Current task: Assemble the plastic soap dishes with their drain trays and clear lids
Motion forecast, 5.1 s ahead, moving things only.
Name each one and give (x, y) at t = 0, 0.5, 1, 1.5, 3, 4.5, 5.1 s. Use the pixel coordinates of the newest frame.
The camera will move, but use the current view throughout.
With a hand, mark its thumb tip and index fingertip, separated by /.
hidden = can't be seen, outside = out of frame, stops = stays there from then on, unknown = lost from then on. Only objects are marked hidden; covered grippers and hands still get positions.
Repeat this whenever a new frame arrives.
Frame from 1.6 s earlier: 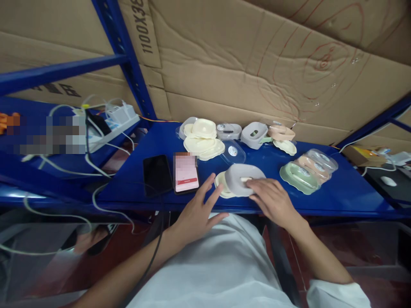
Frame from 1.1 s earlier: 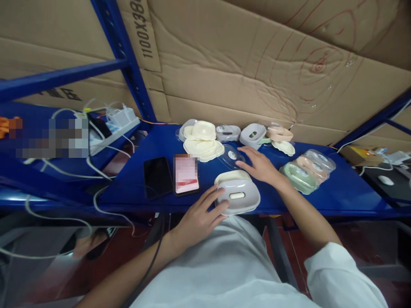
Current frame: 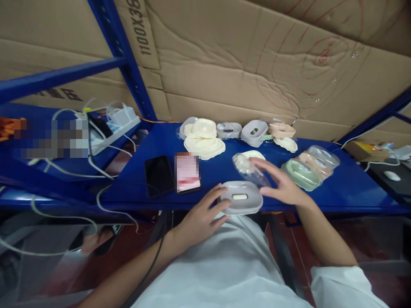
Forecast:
grey soap dish: (240, 198) (234, 195) (232, 195) (241, 192) (302, 173) stops
grey soap dish: (254, 131) (254, 131) (254, 131) (254, 131) (254, 131) (231, 188) (284, 162)
clear plastic lid: (249, 169) (236, 191) (234, 191) (242, 189) (302, 170) stops
cream drain tray: (252, 158) (252, 158) (252, 158) (252, 158) (237, 184) (228, 200) hidden
left hand: (226, 215)/(230, 206) (222, 207)/(223, 186) (220, 206)/(221, 186) (220, 206)/(221, 185) (223, 210)/(232, 197) (224, 207)/(227, 191) (222, 207)/(227, 190)
right hand: (257, 190)/(252, 161) (241, 211)/(232, 184) (239, 212)/(231, 184) (246, 210)/(244, 183) (244, 171)/(236, 163) (235, 207)/(228, 186) (290, 183)/(291, 172)

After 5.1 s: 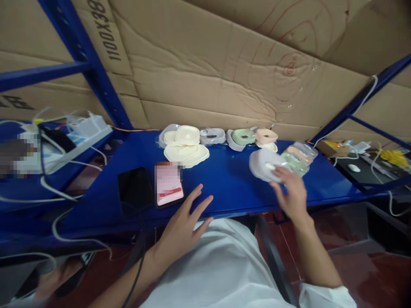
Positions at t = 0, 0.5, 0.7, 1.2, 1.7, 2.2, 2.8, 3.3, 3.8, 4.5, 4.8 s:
grey soap dish: (266, 165) (261, 174) (217, 197) (216, 195) (215, 198) (215, 199) (228, 160) stops
pink soap dish: (266, 136) (266, 136) (266, 136) (266, 136) (266, 136) (266, 136) (266, 136) (268, 148) (230, 162) (238, 185) (210, 187)
clear plastic lid: hidden hidden hidden hidden (223, 180) (215, 195) (229, 156) stops
left hand: (208, 217)/(212, 198) (209, 218)/(212, 197) (208, 217)/(215, 204) (207, 216)/(213, 207) (206, 214)/(207, 197) (205, 214)/(207, 196) (205, 213)/(209, 195) (206, 216)/(211, 201) (206, 216)/(212, 202) (223, 198)/(226, 175) (213, 217)/(216, 196)
right hand: (272, 184)/(272, 173) (268, 192)/(266, 182) (227, 211)/(219, 201) (255, 138)/(252, 129) (234, 179)/(226, 173) (221, 215)/(214, 198) (238, 177)/(238, 155) (259, 154)/(264, 142) (234, 169)/(229, 154) (243, 200)/(236, 187) (219, 194)/(213, 190)

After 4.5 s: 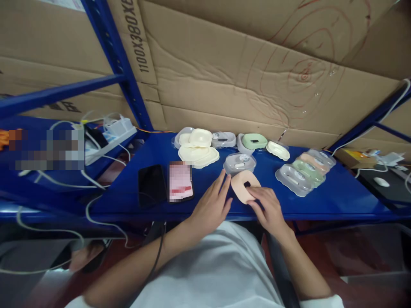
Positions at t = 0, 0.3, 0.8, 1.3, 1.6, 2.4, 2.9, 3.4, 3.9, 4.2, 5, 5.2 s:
pink soap dish: (245, 186) (218, 186) (222, 192) (221, 194) (222, 195) (219, 194) (220, 193) (219, 191) (220, 193) (220, 193) (219, 194) (213, 192)
clear plastic lid: (223, 139) (223, 139) (220, 139) (242, 144) (251, 186) (253, 179) stops
cream drain tray: (200, 137) (200, 137) (200, 137) (200, 137) (200, 137) (200, 137) (200, 137) (200, 137) (200, 137) (200, 137) (201, 133) (209, 151)
left hand: (230, 199)/(234, 176) (219, 217)/(224, 196) (217, 212)/(217, 202) (216, 209)/(215, 202) (216, 208)/(214, 200) (216, 209)/(220, 203) (216, 209)/(222, 202) (216, 209)/(222, 203) (216, 210)/(222, 203) (217, 210)/(223, 204) (216, 213)/(221, 206) (208, 217)/(213, 205)
right hand: (249, 202)/(244, 189) (226, 194)/(220, 189) (216, 148)/(215, 136) (234, 151)/(233, 139) (253, 199)/(251, 183) (263, 191)/(259, 179) (277, 147)/(277, 140) unknown

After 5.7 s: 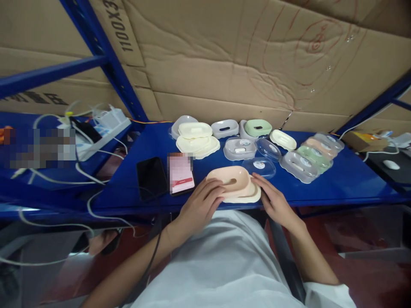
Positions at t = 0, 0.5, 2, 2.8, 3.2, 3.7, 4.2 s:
pink soap dish: (229, 181) (229, 184) (230, 188) (225, 191) (227, 192) (225, 194) (216, 191)
clear plastic lid: (260, 168) (260, 168) (260, 168) (256, 171) (259, 172) (233, 188) (223, 187)
cream drain tray: (247, 194) (242, 198) (236, 200) hidden hidden hidden hidden
left hand: (223, 198)/(229, 192) (224, 200)/(230, 195) (225, 203)/(230, 197) (223, 206)/(223, 199) (225, 206)/(225, 188) (226, 209)/(221, 179) (225, 207)/(222, 176)
right hand: (261, 193)/(252, 178) (257, 192)/(253, 173) (253, 198)/(247, 184) (261, 183)/(262, 169) (266, 182)/(265, 172) (252, 200)/(246, 184) (242, 206)/(232, 192)

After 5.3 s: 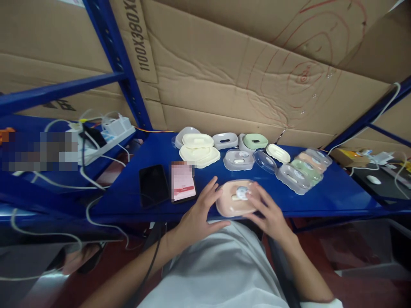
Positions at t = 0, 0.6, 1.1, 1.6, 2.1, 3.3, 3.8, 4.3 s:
grey soap dish: (239, 161) (239, 161) (239, 161) (239, 161) (239, 161) (303, 151) (311, 161) (314, 161)
pink soap dish: (236, 199) (322, 155) (317, 153) (321, 152) stops
clear plastic lid: (240, 157) (240, 157) (240, 157) (240, 157) (240, 157) (305, 149) (312, 157) (315, 159)
clear plastic lid: (239, 196) (322, 152) (318, 150) (322, 149) stops
clear plastic lid: (266, 162) (266, 162) (266, 162) (266, 162) (248, 170) (236, 188) (236, 188) (231, 195)
left hand: (227, 221)/(222, 192) (221, 212)/(227, 200) (221, 212)/(227, 205) (222, 213)/(227, 206) (222, 213)/(227, 206) (226, 223)/(236, 202) (224, 219)/(235, 202) (224, 215)/(227, 199)
right hand: (249, 211)/(250, 194) (322, 155)/(333, 148) (319, 156)/(327, 149) unknown

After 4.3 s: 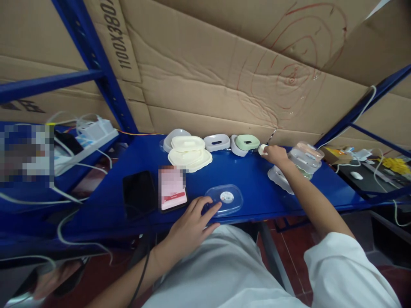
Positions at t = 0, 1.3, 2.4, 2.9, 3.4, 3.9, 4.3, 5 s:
green soap dish: (247, 142) (241, 144) (245, 169) (245, 171) stops
clear plastic lid: (224, 199) (214, 187) stops
cream drain tray: (264, 151) (229, 169) stops
black smartphone: (140, 193) (140, 193) (141, 189) (144, 182) (135, 186) (136, 188) (134, 184) (129, 187)
left hand: (217, 221)/(220, 204) (214, 213)/(216, 193) (157, 178)/(138, 165) (156, 176)/(139, 164) (149, 187)/(126, 173) (146, 189)/(126, 175) (149, 180)/(126, 166) (213, 211)/(219, 202)
right hand: (263, 155)/(264, 153) (245, 154)/(243, 149) (245, 181)/(242, 175) (242, 184)/(239, 178) stops

